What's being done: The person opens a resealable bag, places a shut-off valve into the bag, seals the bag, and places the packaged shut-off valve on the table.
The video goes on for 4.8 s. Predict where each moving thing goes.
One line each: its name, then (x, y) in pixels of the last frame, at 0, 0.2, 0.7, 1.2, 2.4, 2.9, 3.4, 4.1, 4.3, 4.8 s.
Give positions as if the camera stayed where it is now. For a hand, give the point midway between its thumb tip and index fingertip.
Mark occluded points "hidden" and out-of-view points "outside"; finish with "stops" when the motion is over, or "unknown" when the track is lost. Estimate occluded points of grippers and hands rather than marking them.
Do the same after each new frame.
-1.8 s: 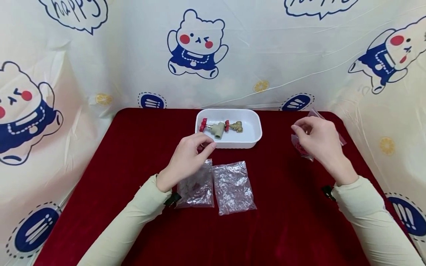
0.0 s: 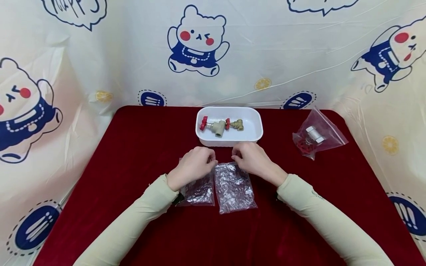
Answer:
empty clear resealable bag: (235, 188) (235, 188) (234, 189) (234, 188) (234, 187) (234, 188) (236, 187) (239, 181) (241, 182) (244, 183)
left hand: (209, 163) (209, 166) (210, 169) (213, 173) (214, 174) (217, 171) (218, 168) (223, 165) stops
right hand: (227, 158) (226, 161) (224, 165) (225, 166) (229, 163) (228, 164) (231, 165) (235, 158) (238, 160) (242, 164)

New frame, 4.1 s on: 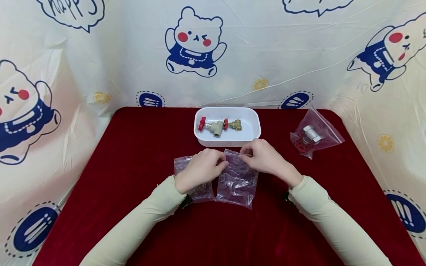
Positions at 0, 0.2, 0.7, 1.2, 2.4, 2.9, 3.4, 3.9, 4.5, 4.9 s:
empty clear resealable bag: (237, 180) (239, 181) (242, 183) (245, 175) (231, 172) (231, 172) (230, 171) stops
left hand: (221, 165) (221, 164) (220, 163) (221, 163) (228, 155) stops
right hand: (233, 158) (236, 159) (240, 163) (245, 158) (226, 159) (221, 160) (223, 158) stops

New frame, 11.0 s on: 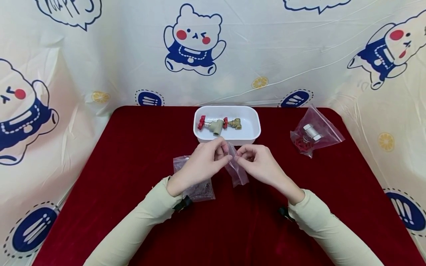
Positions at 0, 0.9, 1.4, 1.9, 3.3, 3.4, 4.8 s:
empty clear resealable bag: (235, 167) (237, 167) (235, 164) (231, 166) (228, 162) (228, 162) (232, 170)
left hand: (224, 157) (227, 166) (222, 163) (223, 161) (227, 156) (229, 156) (231, 170)
right hand: (230, 159) (231, 158) (232, 154) (228, 163) (228, 168) (229, 167) (237, 167)

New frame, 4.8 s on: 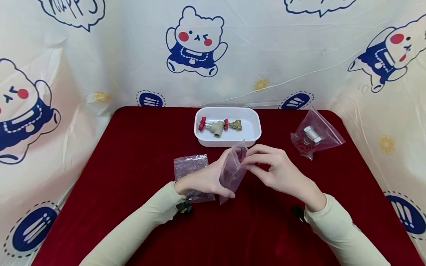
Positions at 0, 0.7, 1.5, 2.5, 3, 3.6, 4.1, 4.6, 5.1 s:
empty clear resealable bag: (232, 171) (230, 167) (229, 161) stops
left hand: (232, 171) (235, 160) (230, 158) (229, 158) (229, 156) stops
right hand: (238, 168) (234, 173) (243, 145) (240, 119) (236, 115) (234, 117) (232, 123) (233, 125) (233, 129)

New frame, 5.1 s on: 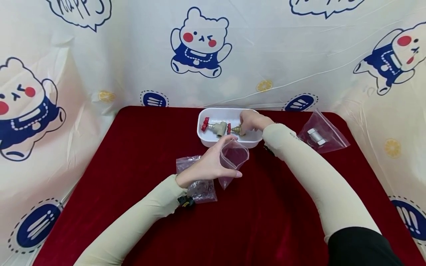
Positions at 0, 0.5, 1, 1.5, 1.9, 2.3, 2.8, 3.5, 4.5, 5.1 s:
brass shut-off valve with red handwheel: (236, 129) (236, 132) (236, 133) (235, 130) (235, 130) (236, 128) (238, 125) (240, 123) (249, 121) (245, 125)
right hand: (236, 130) (236, 132) (238, 136) (233, 135) (233, 132) (234, 128) (237, 125) (239, 122) (249, 119) (247, 124)

